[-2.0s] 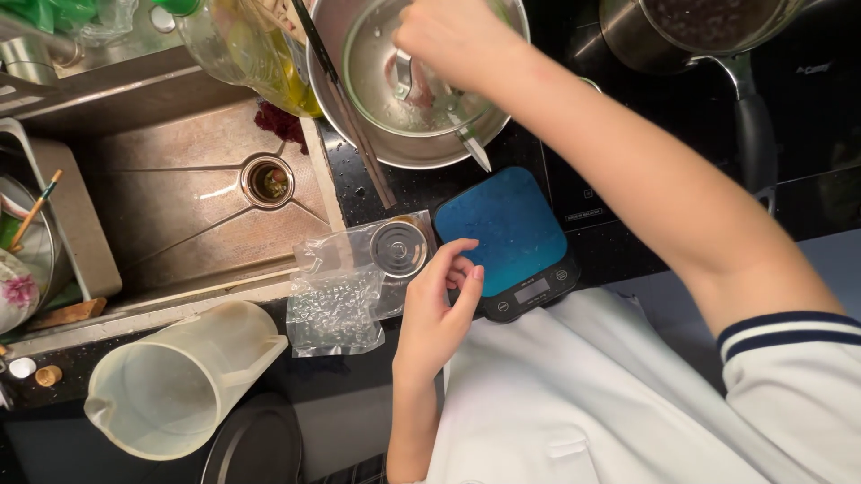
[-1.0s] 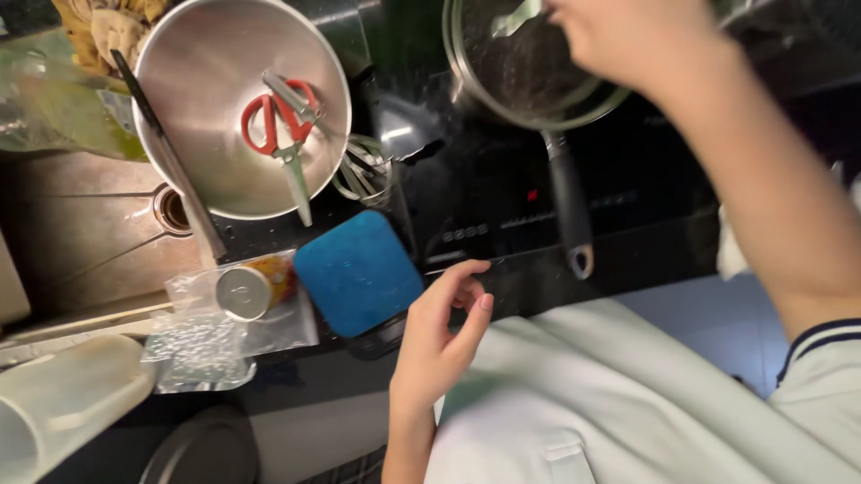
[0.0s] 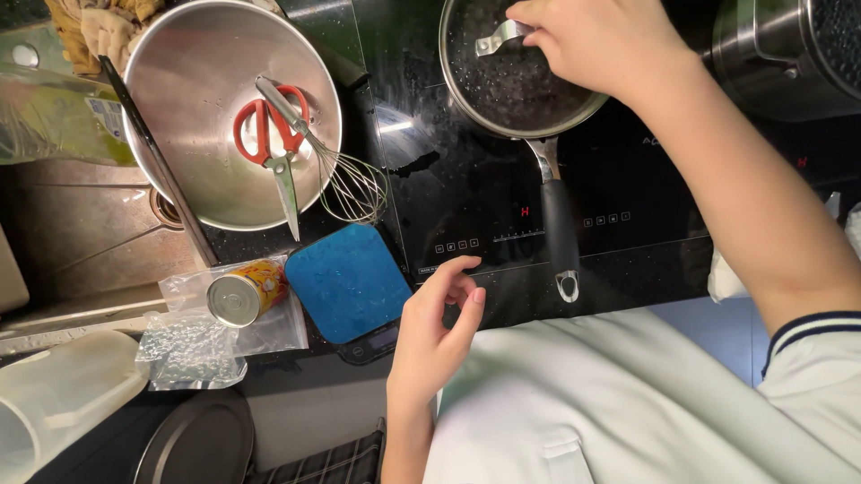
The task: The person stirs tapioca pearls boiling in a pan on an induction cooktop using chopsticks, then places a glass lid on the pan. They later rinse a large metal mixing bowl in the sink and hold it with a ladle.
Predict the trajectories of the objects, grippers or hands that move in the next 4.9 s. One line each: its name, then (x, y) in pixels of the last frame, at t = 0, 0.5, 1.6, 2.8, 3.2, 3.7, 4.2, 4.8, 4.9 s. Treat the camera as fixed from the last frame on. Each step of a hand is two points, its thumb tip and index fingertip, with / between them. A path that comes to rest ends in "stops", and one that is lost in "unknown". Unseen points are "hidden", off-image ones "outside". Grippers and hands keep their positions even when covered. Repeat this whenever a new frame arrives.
small glass lid: (525, 51) (555, 41) stops
large lidded two-handled steel pot: (796, 48) (796, 48) (796, 48) outside outside outside stops
bag of white tapioca pearls: (854, 231) (854, 231) (854, 231) (854, 231) (854, 231) (854, 231) outside (855, 260) (854, 260)
bag of white powder: (724, 276) (724, 276) (724, 276) (724, 276) (724, 276) (724, 276) (737, 260) (749, 269) (753, 268)
left hand: (484, 293)/(477, 263) (526, 276)/(524, 251) (753, 67)/(716, 27) (709, 11)/(689, 10) (710, 17)/(691, 28) (724, 125)/(710, 127) (794, 288)/(809, 223) (779, 294)/(802, 240) (788, 297)/(801, 238)
right hand: (529, 36)/(525, 21) (755, 173)/(741, 158) outside outside outside outside outside outside outside

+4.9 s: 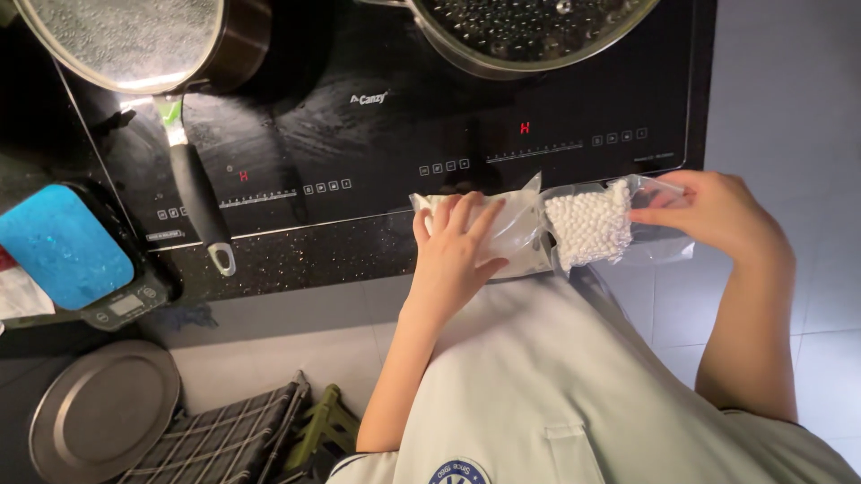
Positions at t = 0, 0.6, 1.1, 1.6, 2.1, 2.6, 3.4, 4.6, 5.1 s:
small glass lid: (124, 30) (124, 30) (124, 30) (124, 30) (124, 30) (124, 30) (124, 30) (175, 53) (169, 42)
steel saucepan with black handle: (151, 43) (151, 43) (151, 43) (151, 43) (151, 43) (151, 43) (151, 43) (211, 59) (205, 53)
left hand: (503, 264)/(502, 203) (509, 259)/(484, 181) (506, 254)/(480, 183) (500, 246)/(472, 178) (497, 242)/(468, 179) (494, 240)/(465, 178) (452, 241)/(431, 201) (209, 254)/(190, 232) (205, 242)/(200, 225)
right hand: (637, 217)/(652, 196) (674, 232)/(741, 148) (666, 233)/(725, 161) (660, 226)/(710, 148) (658, 225)/(706, 148) (657, 223)/(704, 148) (639, 203)/(650, 157) (224, 173)/(242, 181) (253, 170)/(271, 177)

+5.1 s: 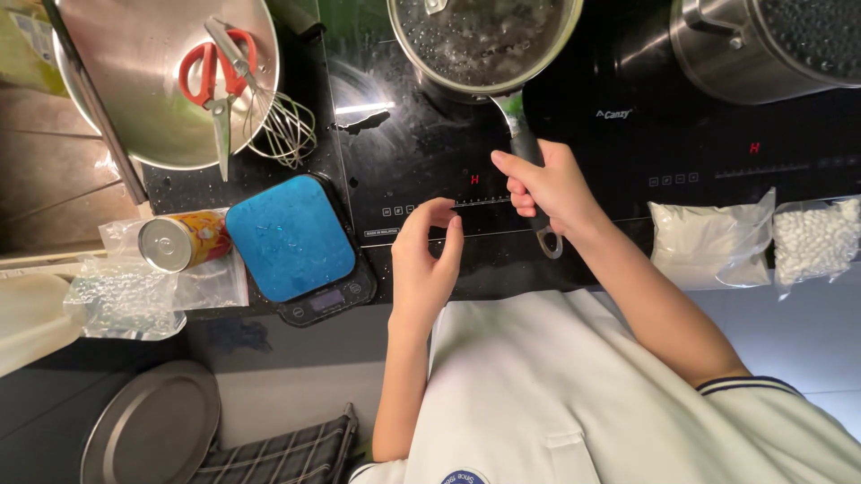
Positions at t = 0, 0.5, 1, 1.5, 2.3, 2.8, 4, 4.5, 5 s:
small glass lid: (484, 27) (502, 17) (508, 18) (505, 16) (510, 23) (509, 53) (348, 368) (197, 445) outside
steel saucepan with black handle: (482, 46) (499, 34) (506, 35) (503, 34) (509, 41) (509, 68) (359, 362) (210, 436) (105, 482)
left hand: (455, 219)/(450, 203) (499, 208)/(493, 189) (587, 185)/(568, 167) (583, 195)/(561, 176) (585, 208)/(568, 184) (593, 231)/(571, 208) (516, 467)/(497, 421) (323, 477)/(331, 459) outside/(194, 483)
right hand: (498, 156)/(511, 165) (521, 158)/(535, 166) (529, 162)/(538, 170) (527, 172)/(532, 182) (533, 185)/(536, 191) (536, 207)/(540, 215) (469, 435)/(478, 439) (311, 467)/(322, 467) outside

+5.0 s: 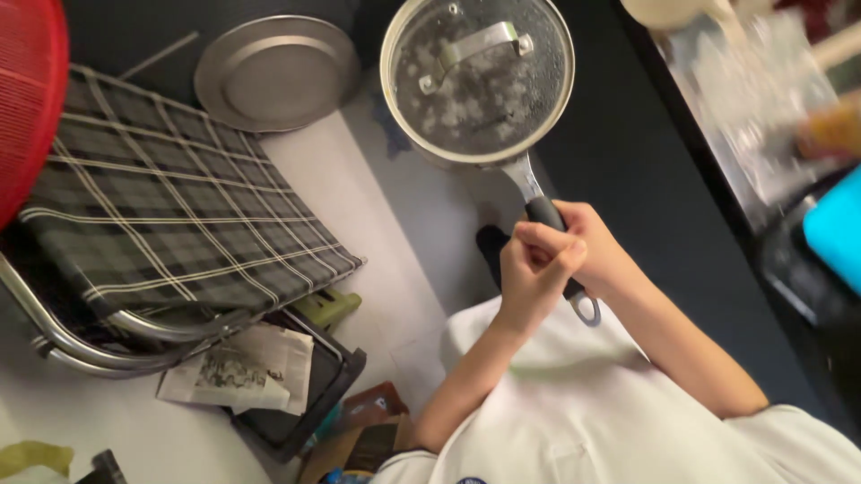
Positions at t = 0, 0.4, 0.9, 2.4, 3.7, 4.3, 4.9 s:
small glass lid: (476, 73) outside outside outside hidden hidden hidden
steel saucepan with black handle: (476, 86) outside outside outside hidden hidden hidden
left hand: (576, 245)/(559, 250) (526, 106)/(507, 119) (511, 61)/(494, 71) outside/(429, 9) (730, 195)/(746, 189) outside outside
right hand: (522, 226)/(530, 240) (477, 104)/(484, 118) (463, 65)/(466, 76) outside (687, 243)/(695, 245) (792, 460)/(793, 454) outside

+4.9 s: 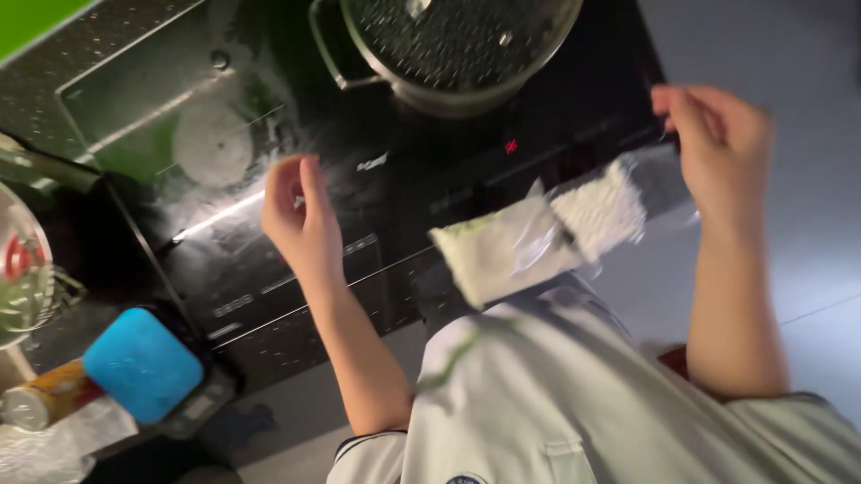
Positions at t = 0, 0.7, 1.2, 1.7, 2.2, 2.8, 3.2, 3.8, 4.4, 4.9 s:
large lidded two-handled steel pot: (460, 38) (460, 38) (460, 38) (478, 34) (454, 49) (404, 86) (330, 127) (289, 145) (306, 135) (306, 135)
left hand: (297, 160)/(304, 159) (287, 83)/(266, 56) (316, 66)/(307, 61) (338, 52)/(346, 68) (312, 71)/(320, 84) (262, 125)/(272, 136) (181, 183)/(193, 186) (105, 212)/(149, 209) (116, 288)/(64, 271) (192, 446)/(178, 429)
right hand: (676, 96)/(663, 95) outside outside outside outside (513, 12)/(507, 23) (413, 61)/(410, 70) (354, 92)/(352, 100) (435, 119)/(440, 111) (294, 283)/(304, 290)

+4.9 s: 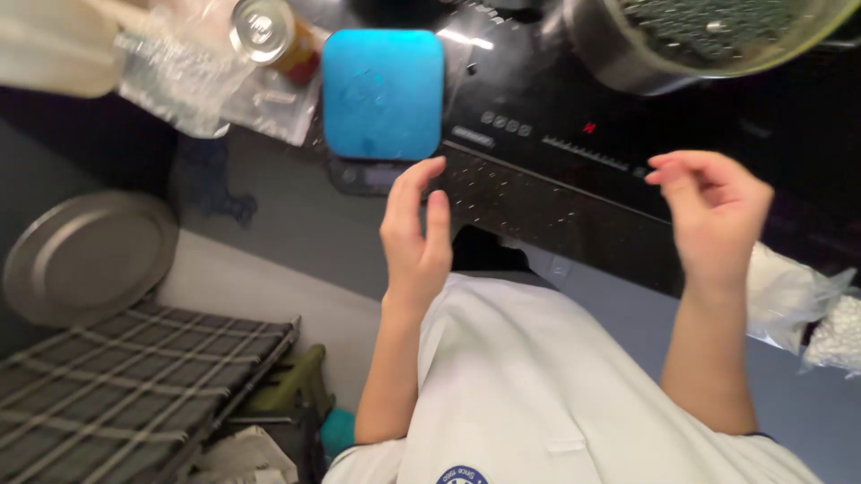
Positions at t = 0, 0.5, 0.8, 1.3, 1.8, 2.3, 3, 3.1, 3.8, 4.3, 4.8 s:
pull-out utensil drawer with white front: hidden hidden hidden hidden hidden hidden (312, 215) (301, 232) (289, 258) (298, 252) (296, 249)
left hand: (438, 192)/(439, 163) (284, 217)/(288, 208) (198, 221)/(202, 213) (152, 187)/(151, 178) (302, 146)/(304, 108) (313, 150)/(310, 111) (259, 222)/(259, 215) (243, 239)/(242, 232) (232, 253)/(236, 249) (262, 244)/(266, 225) (263, 230)/(269, 212)
right hand: (680, 156)/(668, 170) (423, 278)/(426, 278) (297, 261)/(301, 250) (266, 192)/(269, 177) (359, 154)/(372, 121) (371, 168)/(392, 139) (328, 255)/(319, 242) (317, 274)/(308, 264) (337, 275)/(338, 280) (423, 218)/(428, 223) (398, 203)/(407, 205)

